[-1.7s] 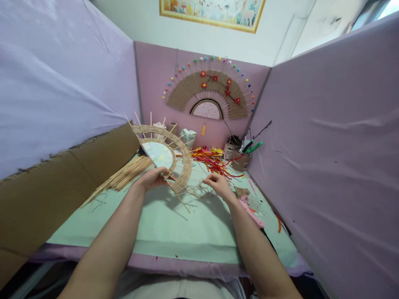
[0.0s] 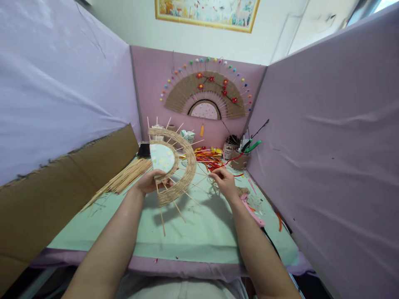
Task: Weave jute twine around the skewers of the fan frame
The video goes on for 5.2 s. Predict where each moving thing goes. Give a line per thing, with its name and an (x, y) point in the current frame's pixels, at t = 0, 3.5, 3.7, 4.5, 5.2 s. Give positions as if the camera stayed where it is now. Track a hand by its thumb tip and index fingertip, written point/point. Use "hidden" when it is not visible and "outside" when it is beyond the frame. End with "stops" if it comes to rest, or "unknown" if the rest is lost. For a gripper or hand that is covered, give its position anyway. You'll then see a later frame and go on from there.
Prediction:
woven skewer fan frame: (173, 159) hidden (160, 169) (177, 185) (181, 187)
jute twine strand: (213, 183) (216, 181) (212, 179) (211, 186) (228, 175)
right hand: (210, 173)/(212, 176) (217, 170)/(214, 174) (214, 180)/(208, 172) (206, 177)/(206, 180) (233, 164)/(231, 165)

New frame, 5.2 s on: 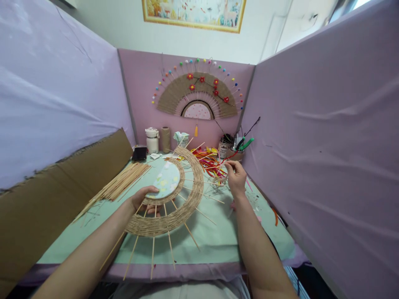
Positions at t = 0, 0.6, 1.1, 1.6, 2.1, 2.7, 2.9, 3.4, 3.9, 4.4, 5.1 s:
woven skewer fan frame: (176, 189) (182, 201) (183, 209) (175, 220) (178, 223) (179, 221) (179, 215) (181, 214) (180, 215) (186, 214) (189, 212)
jute twine strand: (223, 174) (213, 179) (214, 178) (213, 181) (220, 177) (211, 170) (198, 165) (186, 158) (187, 153) (191, 149) (192, 141)
left hand: (158, 191)/(166, 201) (163, 199)/(169, 213) (173, 200)/(180, 193) (169, 194)/(175, 192) (171, 199)/(176, 196) (171, 198)/(177, 197) (167, 193)/(175, 190) (169, 187)/(175, 189) (181, 153)/(183, 156) (188, 152)/(193, 152) (189, 151)/(193, 152)
right hand: (227, 163)/(225, 164) (209, 171)/(209, 174) (209, 170)/(209, 172) (209, 171)/(210, 174) (223, 164)/(221, 165) (207, 161)/(207, 164) (191, 158)/(193, 161) (182, 161)/(183, 162) (185, 153)/(186, 155) (192, 146)/(191, 146) (196, 134)/(193, 135)

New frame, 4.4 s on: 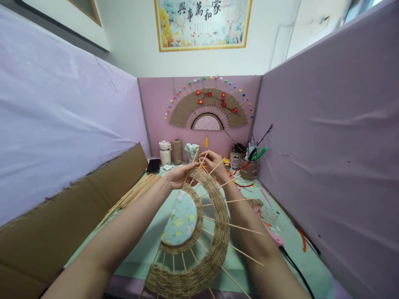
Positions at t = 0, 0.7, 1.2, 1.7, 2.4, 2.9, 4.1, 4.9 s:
woven skewer fan frame: (196, 228) (199, 227) (198, 226) (194, 228) (177, 226) (164, 226) (182, 225) (184, 225)
jute twine strand: (201, 160) (201, 153) (194, 151) (199, 157) (207, 166) hidden (194, 167) (197, 161)
left hand: (197, 163)/(202, 164) (198, 163)/(202, 164) (199, 162)/(204, 165) (194, 165)/(197, 170) (170, 165)/(173, 166) (153, 169)/(155, 169) (171, 160)/(179, 164) (177, 163)/(183, 163)
right hand: (201, 157)/(200, 158) (205, 146)/(202, 146) (192, 145)/(192, 147) (198, 167)/(193, 165) (214, 157)/(212, 161) unknown

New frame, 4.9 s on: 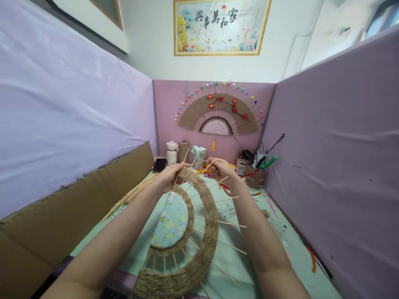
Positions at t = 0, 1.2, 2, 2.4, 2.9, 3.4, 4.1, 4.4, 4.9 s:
woven skewer fan frame: (188, 227) (185, 226) (182, 227) (178, 229) (172, 230) (171, 229) (173, 217) (173, 213) (171, 208)
jute twine strand: (204, 164) (199, 172) (203, 172) (205, 170) (199, 175) (196, 192) (198, 176) (198, 176) (209, 176)
left hand: (184, 163)/(190, 165) (177, 160)/(186, 164) (185, 167)/(185, 169) (180, 169)/(180, 170) (170, 170)/(171, 169) (161, 198)/(169, 177) (160, 190)/(169, 181) (159, 189)/(168, 180) (154, 187)/(163, 177)
right hand: (209, 158)/(207, 163) (203, 172)/(201, 174) (207, 173)/(206, 176) (212, 168)/(213, 172) (206, 177)/(208, 179) (197, 193)/(200, 196) (199, 176)/(202, 180) (200, 176)/(202, 179) (211, 174)/(211, 177)

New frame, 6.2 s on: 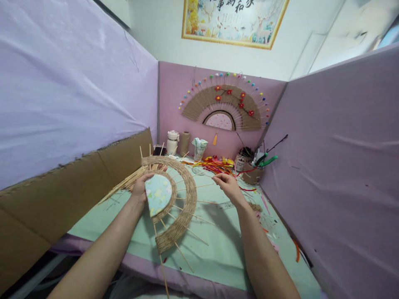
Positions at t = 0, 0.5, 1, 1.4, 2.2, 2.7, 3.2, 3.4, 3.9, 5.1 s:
woven skewer fan frame: (171, 190) (181, 178) (178, 179) (180, 179) (177, 164) (173, 161) (173, 159) (170, 158) (171, 158) (178, 153)
jute twine strand: (213, 180) (224, 176) (209, 185) (209, 187) (225, 201) (224, 200) (214, 206) (215, 204) (222, 209) (218, 199)
left hand: (156, 175)/(161, 167) (165, 166)/(170, 157) (160, 167)/(165, 159) (161, 168)/(166, 160) (172, 173)/(174, 167) (169, 169)/(170, 163) (169, 169)/(170, 162) (167, 169)/(168, 161) (169, 169)/(168, 163) (178, 161)/(178, 156)
right hand: (214, 177)/(214, 180) (228, 172)/(226, 174) (229, 174)/(208, 185) (213, 180)/(207, 188) (220, 177)/(214, 180) (223, 176)/(220, 185) (204, 188)/(199, 193) (206, 186)/(202, 190) (209, 188)/(206, 191) (211, 187)/(211, 187)

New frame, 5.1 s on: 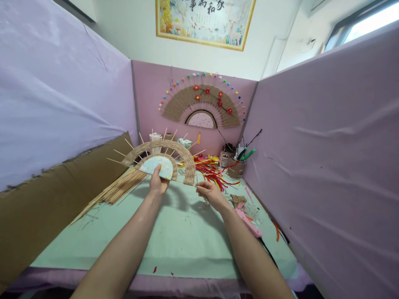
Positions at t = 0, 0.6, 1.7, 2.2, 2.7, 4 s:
woven skewer fan frame: (161, 157) (162, 156) (106, 154) (88, 140) (55, 114) (138, 161)
jute twine strand: (205, 198) (200, 199) (190, 181) (208, 185) (187, 200) (189, 201)
left hand: (162, 165)/(161, 160) (168, 166)/(167, 162) (172, 162)/(157, 148) unknown
right hand: (197, 187)/(197, 187) (199, 181)/(195, 190) (194, 195)/(193, 191) (212, 173)/(209, 181) (215, 178)/(218, 172) (189, 191)/(188, 184)

